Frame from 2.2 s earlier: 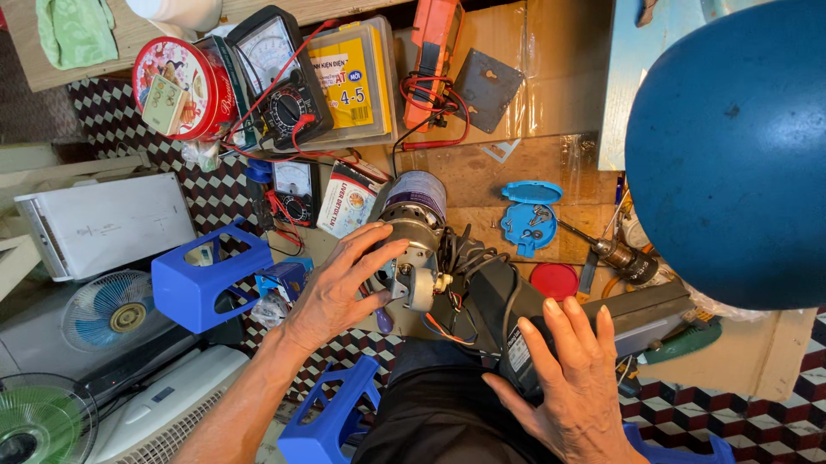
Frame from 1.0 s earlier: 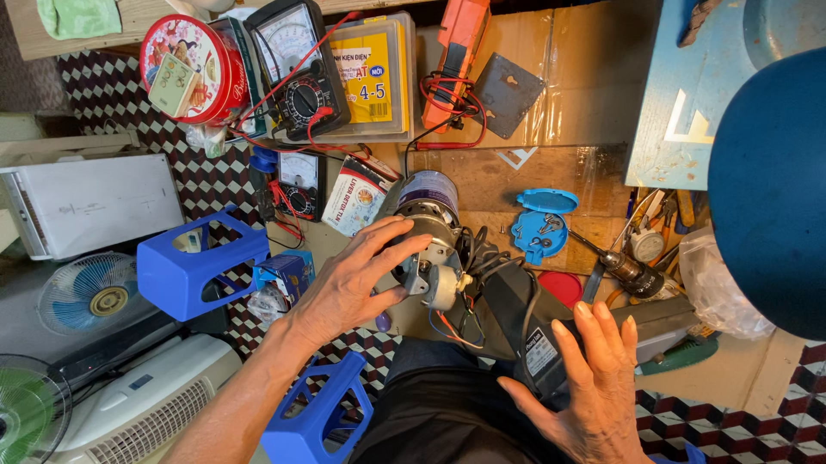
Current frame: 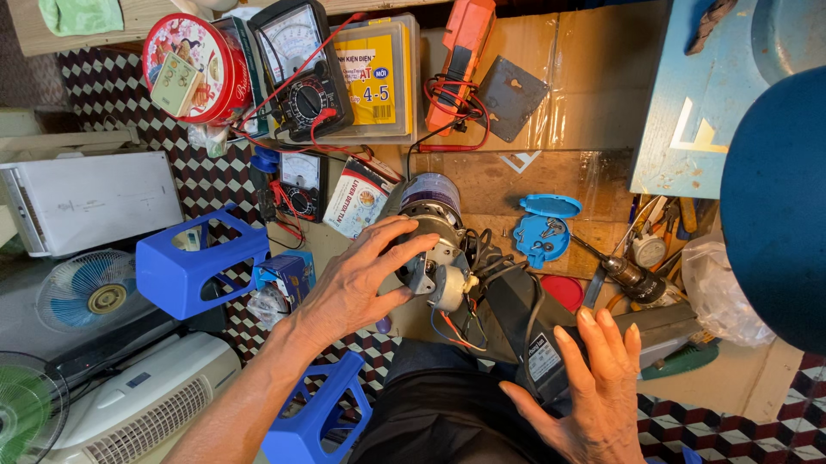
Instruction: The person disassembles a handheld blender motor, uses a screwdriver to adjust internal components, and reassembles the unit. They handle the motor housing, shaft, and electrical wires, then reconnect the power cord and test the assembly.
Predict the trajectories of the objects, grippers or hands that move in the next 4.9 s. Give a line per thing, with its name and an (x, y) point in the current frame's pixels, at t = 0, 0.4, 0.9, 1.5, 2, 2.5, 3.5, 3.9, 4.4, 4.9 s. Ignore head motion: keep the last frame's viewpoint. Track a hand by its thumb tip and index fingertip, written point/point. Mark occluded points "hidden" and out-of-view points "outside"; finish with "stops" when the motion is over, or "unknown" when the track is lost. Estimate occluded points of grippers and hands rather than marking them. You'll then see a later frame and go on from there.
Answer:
motor unit with dark housing: (485, 286) (487, 285) (506, 277) (509, 260) (513, 259) (518, 271) (518, 220) (517, 223) (519, 229) (521, 234)
black power cord: hidden hidden (489, 344) (489, 344) (489, 344) (489, 344) (471, 314) (459, 281) (458, 279) (468, 284)
left hand: (409, 297)/(435, 239) (410, 291)/(435, 233) (426, 259)/(449, 204) (442, 237)/(471, 184) (441, 236)/(471, 179) (445, 226)/(471, 172) (429, 201)/(463, 137) (425, 210)/(458, 143) (424, 215)/(459, 150) (427, 219)/(463, 153)
right hand: (511, 385)/(562, 329) (513, 379)/(568, 321) (537, 345)/(613, 291) (564, 315)/(661, 301) (564, 310)/(664, 295) (603, 368)/(681, 370) (479, 225)/(455, 240) (481, 231)/(493, 207) (475, 229)/(490, 211) (518, 227)/(521, 219)

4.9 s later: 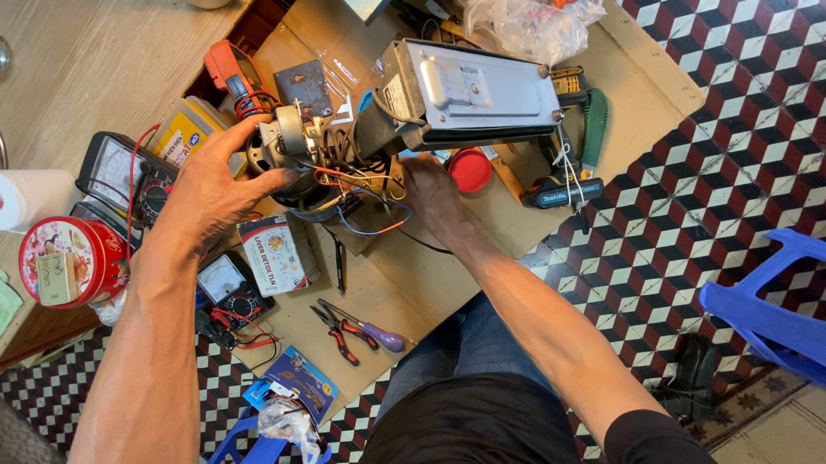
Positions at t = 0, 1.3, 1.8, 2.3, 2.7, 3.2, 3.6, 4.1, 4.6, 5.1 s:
motor unit with dark housing: (366, 134) (372, 134) (375, 138) (387, 131) (391, 120) (392, 122) (392, 122) (396, 118) stops
black power cord: (418, 241) (444, 247) (405, 206) (426, 225) (442, 241) (440, 238) (439, 241) (441, 239) (435, 242) (434, 240)
left hand: (288, 180)/(267, 115) (297, 180)/(273, 115) (311, 180)/(286, 121) (331, 171)/(301, 115) (335, 164)/(309, 107) (341, 162)/(316, 108) (341, 161)/(313, 106) (343, 162)/(312, 102) stops
right hand: (403, 165)/(402, 159) (425, 139)/(411, 121) (400, 221)/(402, 208) (338, 175)/(327, 167) (346, 165)/(335, 154) (351, 156)/(352, 155) (345, 160)/(341, 155) (346, 151)/(354, 156) (345, 157)/(329, 145) (350, 157)/(341, 148)

